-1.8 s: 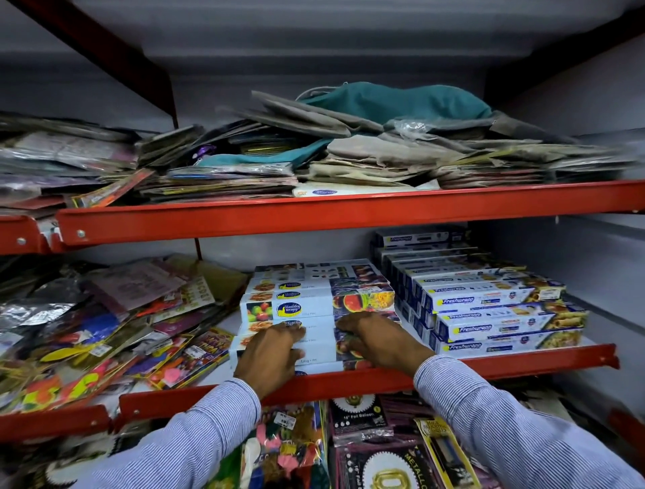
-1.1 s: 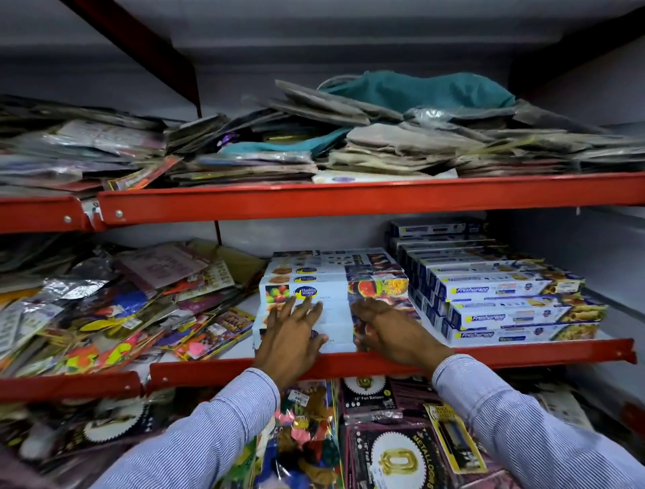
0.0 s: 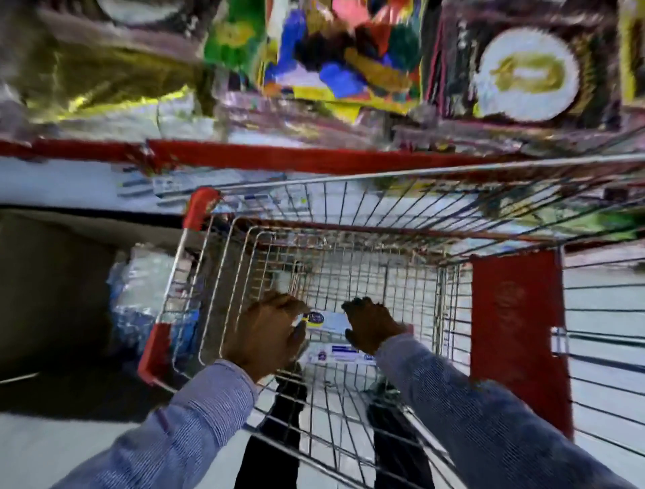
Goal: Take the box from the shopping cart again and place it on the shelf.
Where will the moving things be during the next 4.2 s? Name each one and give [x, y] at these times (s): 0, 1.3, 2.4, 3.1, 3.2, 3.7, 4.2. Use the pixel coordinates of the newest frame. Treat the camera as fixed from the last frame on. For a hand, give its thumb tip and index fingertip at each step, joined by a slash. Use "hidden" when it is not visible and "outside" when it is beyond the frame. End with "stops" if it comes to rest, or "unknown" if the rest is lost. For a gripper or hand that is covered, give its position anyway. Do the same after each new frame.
light blue cling film box: [345, 325] outside hidden hidden hidden hidden hidden
white Freshwrapp foil box: [328, 354] [400, 276] hidden hidden hidden hidden hidden
left hand: [305, 321]/[306, 315] [382, 300]/[388, 240] unknown
right hand: [349, 329]/[349, 305] [431, 103]/[428, 11] unknown

